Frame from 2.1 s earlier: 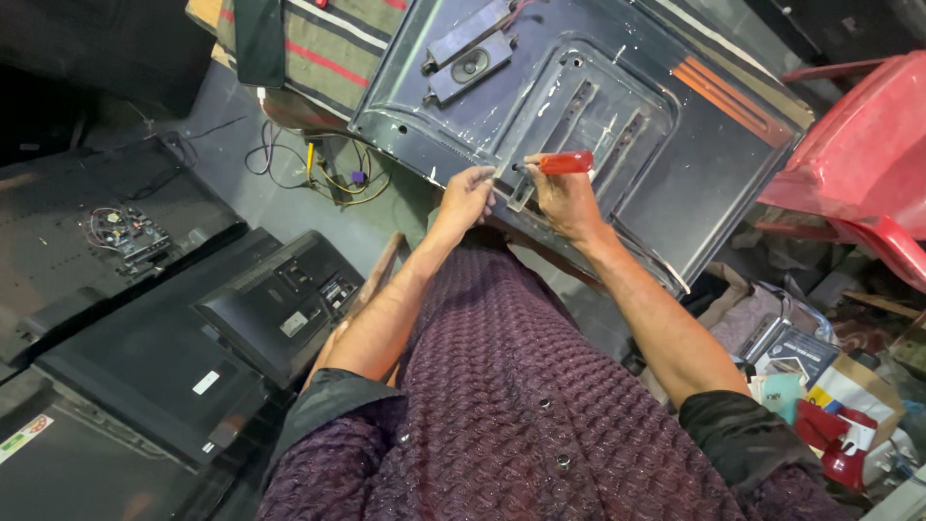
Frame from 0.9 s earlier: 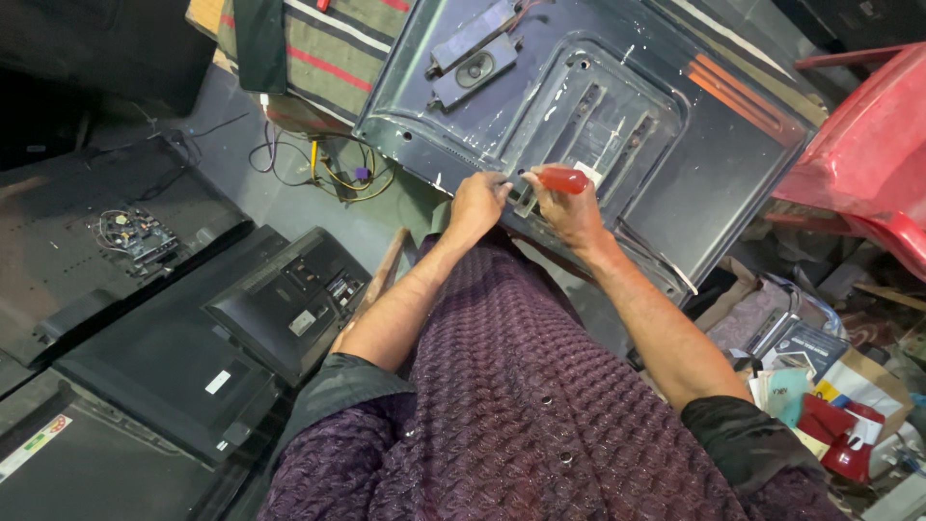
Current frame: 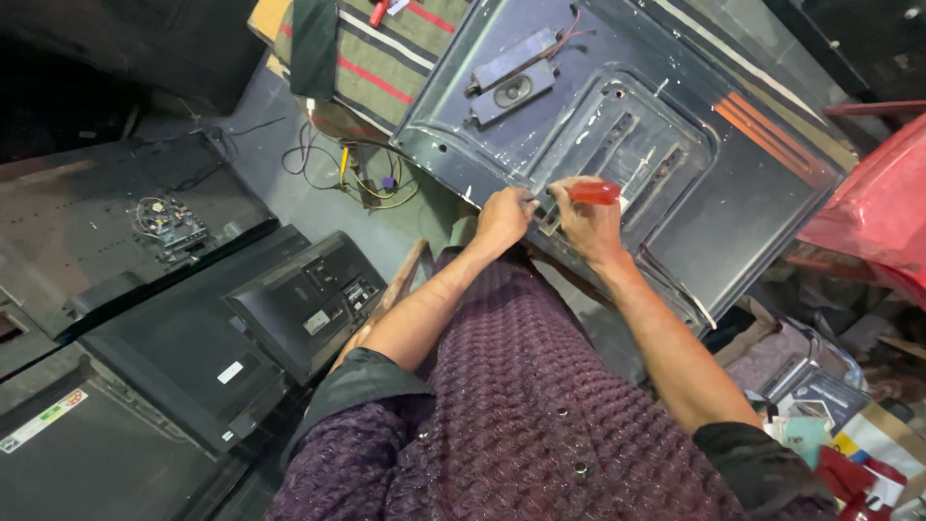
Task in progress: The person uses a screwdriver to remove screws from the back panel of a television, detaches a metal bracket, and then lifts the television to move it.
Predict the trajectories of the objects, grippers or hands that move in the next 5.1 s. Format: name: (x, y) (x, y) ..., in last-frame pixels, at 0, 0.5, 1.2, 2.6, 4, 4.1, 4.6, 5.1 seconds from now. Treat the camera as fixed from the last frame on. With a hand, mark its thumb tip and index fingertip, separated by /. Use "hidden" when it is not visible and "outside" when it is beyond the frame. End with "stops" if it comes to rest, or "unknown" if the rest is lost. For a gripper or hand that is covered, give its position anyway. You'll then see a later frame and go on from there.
screwdriver with red-orange handle: (586, 192) (580, 200) (578, 199) (587, 187) (562, 203) (557, 199) (567, 190) (573, 218)
left hand: (537, 203)/(532, 196) (538, 203)/(534, 195) (537, 204)/(533, 198) (509, 200)/(525, 194) (505, 217)/(517, 212) (506, 219)/(519, 215) (508, 221)/(521, 216) (525, 214)/(531, 194)
right hand: (557, 192)/(556, 189) (555, 193)/(554, 185) (554, 194)/(551, 188) (556, 189)/(555, 185) (545, 196)/(540, 187) (543, 197)/(537, 187) (545, 192)/(548, 187) (549, 205)/(544, 195)

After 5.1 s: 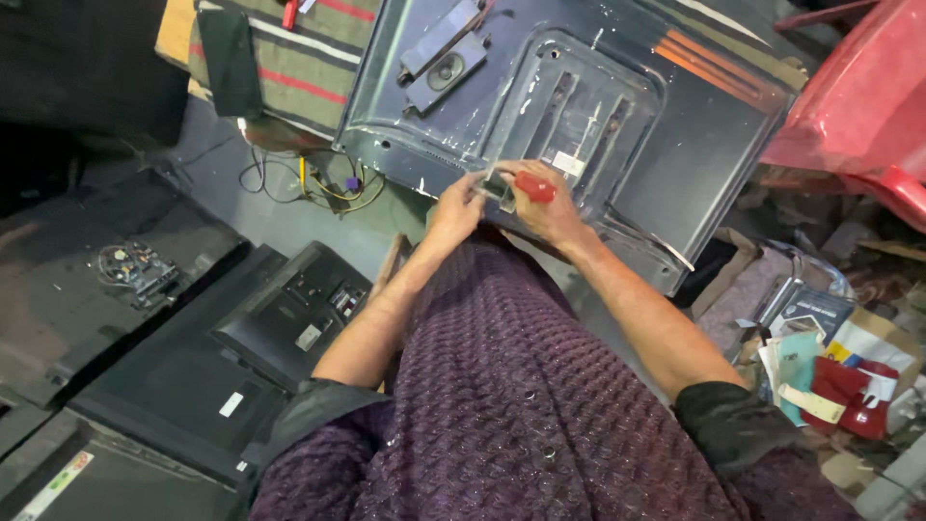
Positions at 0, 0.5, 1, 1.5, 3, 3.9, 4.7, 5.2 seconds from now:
screwdriver with red-orange handle: (531, 187) (520, 190) (539, 179) (530, 169) (581, 194) (599, 201) (648, 178) (638, 199)
left hand: (486, 190)/(488, 168) (493, 184)/(492, 183) (494, 183)/(490, 184) (495, 182)/(491, 184) (486, 195)/(482, 195) (479, 191)/(485, 194) (504, 193)/(518, 192) (502, 219)/(513, 224)
right hand: (504, 179)/(498, 169) (503, 182)/(502, 171) (507, 178)/(505, 168) (509, 174)/(505, 165) (534, 189)/(536, 182) (547, 193)/(546, 186) (588, 177)/(576, 176) (583, 202)/(573, 201)

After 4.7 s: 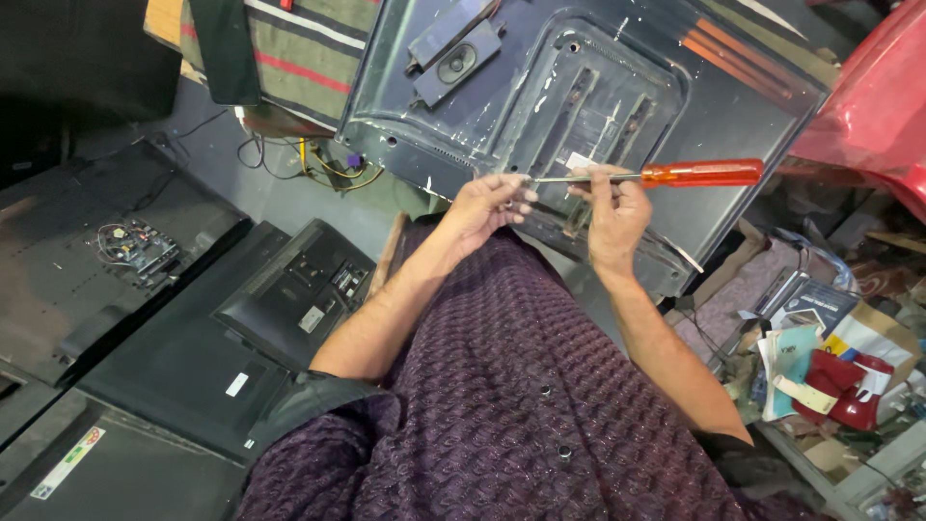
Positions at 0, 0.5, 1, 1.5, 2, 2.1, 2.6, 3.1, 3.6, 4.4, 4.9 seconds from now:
screwdriver with red-orange handle: (658, 175) (647, 194) (650, 201) (662, 207) (666, 217) (666, 216) (665, 216) (667, 217) (665, 211) (632, 209) (623, 216)
left hand: (512, 182)/(526, 180) (510, 208)/(520, 213) (516, 200)/(532, 212) (487, 200)/(480, 176) (481, 190)/(481, 179) (483, 189)/(481, 181) (489, 193)/(482, 193) (491, 191)/(481, 195) (491, 183)/(478, 183) (497, 200)/(510, 205) (504, 209)/(509, 214)
right hand: (599, 172)/(586, 169) (591, 196)/(581, 193) (614, 197)/(599, 198) (613, 204)/(603, 203) (614, 210)/(606, 209) (615, 210)/(608, 208) (615, 210)/(607, 207) (617, 210)/(610, 207) (610, 201)/(603, 198) (577, 201)/(568, 198) (568, 211)/(560, 208)

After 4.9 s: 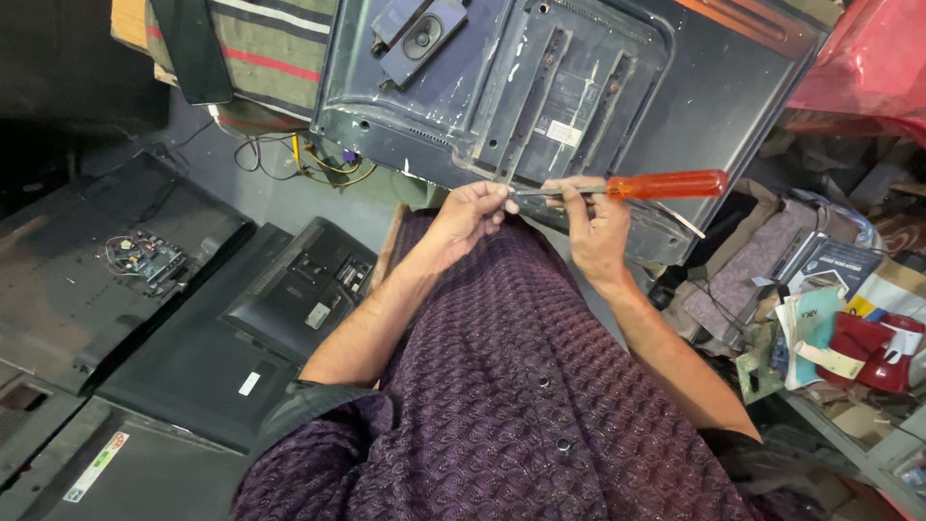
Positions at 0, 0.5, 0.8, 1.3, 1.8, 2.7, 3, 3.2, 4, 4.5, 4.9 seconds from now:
screwdriver with red-orange handle: (625, 187) (643, 186) (645, 186) (643, 182) (619, 170) (556, 149) (550, 147) (553, 152) (565, 166) (553, 157) (547, 151)
left hand: (501, 190)/(507, 195) (480, 167)/(476, 152) (479, 168)/(475, 161) (479, 166)/(477, 160) (483, 168)/(481, 161) (493, 168)/(492, 164) (495, 167)/(495, 161) (497, 167)/(496, 160) (500, 164)/(498, 161) (496, 162)/(496, 160) (498, 156)/(495, 153)
right hand: (566, 187)/(558, 184) (582, 177)/(577, 173) (587, 173)/(583, 170) (584, 171)/(579, 165) (560, 160)/(557, 154) (522, 153)/(526, 143) (520, 153)/(522, 144) (520, 153)/(523, 142) (520, 152)/(524, 139) (518, 146)/(514, 133) (517, 144)/(514, 131)

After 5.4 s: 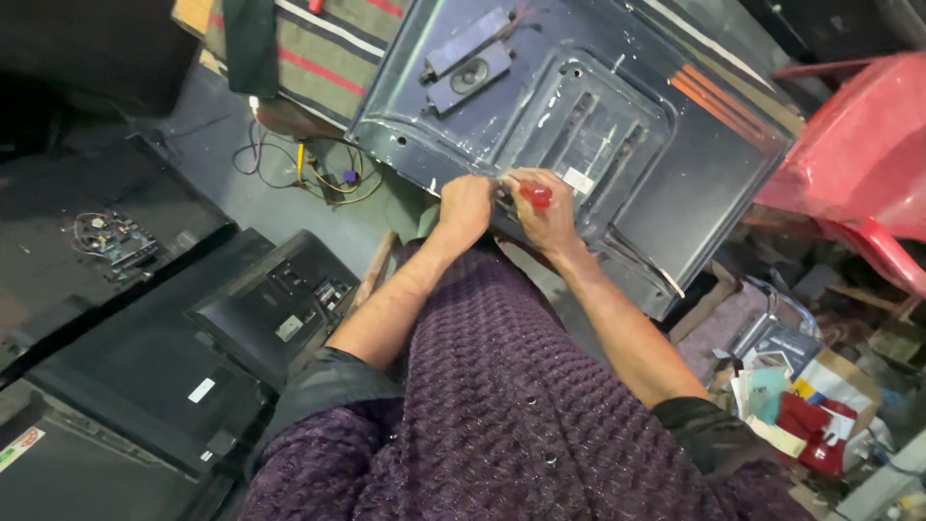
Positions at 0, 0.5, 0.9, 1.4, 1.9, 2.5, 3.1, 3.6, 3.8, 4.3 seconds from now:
screwdriver with red-orange handle: (532, 192) (544, 193) (559, 190) (562, 188) (554, 183) (547, 150) (542, 129) (539, 132) (543, 126) (552, 123)
left hand: (492, 191)/(493, 194) (498, 195)/(495, 197) (505, 192)/(499, 196) (517, 189)/(525, 176) (518, 179)/(526, 172) (521, 160)/(508, 158) (520, 146)/(503, 145) (515, 147)/(499, 145) (514, 147)/(499, 145) (507, 148)/(491, 145)
right hand: (514, 185)/(511, 174) (520, 182)/(518, 173) (529, 181)/(527, 174) (523, 180)/(529, 167) (565, 209)/(558, 178) (549, 160)/(561, 145) (554, 142)/(574, 122) (548, 142)/(559, 123) (547, 136)/(575, 119) (546, 138)/(576, 113)

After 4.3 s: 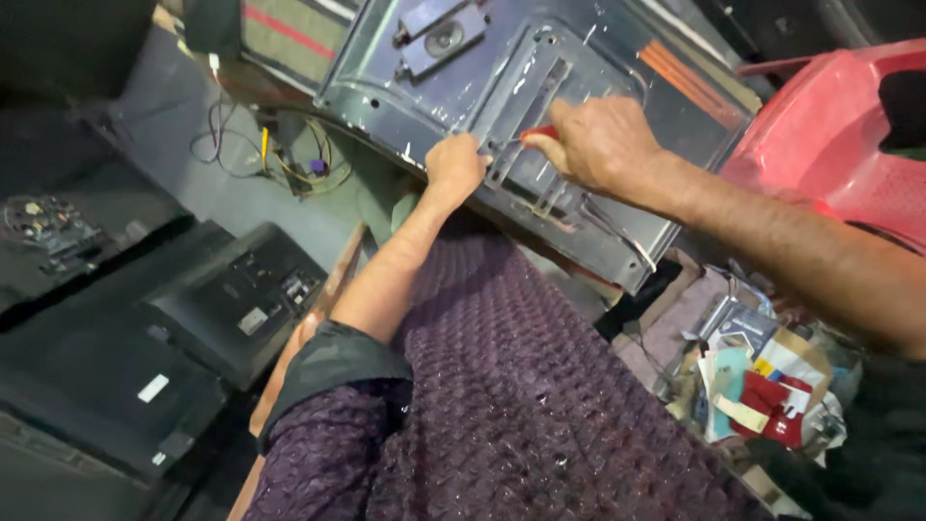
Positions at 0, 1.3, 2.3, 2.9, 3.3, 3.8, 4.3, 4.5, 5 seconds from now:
screwdriver with red-orange handle: (538, 135) (528, 131) (520, 148) (540, 144) (523, 178) (549, 139) (522, 140) (514, 158) (543, 163)
left hand: (489, 158)/(473, 155) (451, 168)/(466, 150) (447, 160)/(459, 157) (451, 144)/(460, 149) (454, 136)/(467, 143) (466, 134)/(482, 134) (509, 155)/(517, 160) (508, 174)/(518, 175) (513, 181)/(529, 182)
right hand: (532, 149)/(560, 126) (520, 144)/(527, 121) (504, 154)/(512, 124) (517, 150)/(536, 129) (523, 181)/(517, 155) (541, 148)/(531, 142) (527, 176)/(533, 157) (526, 189)/(529, 180) (533, 196)/(539, 190)

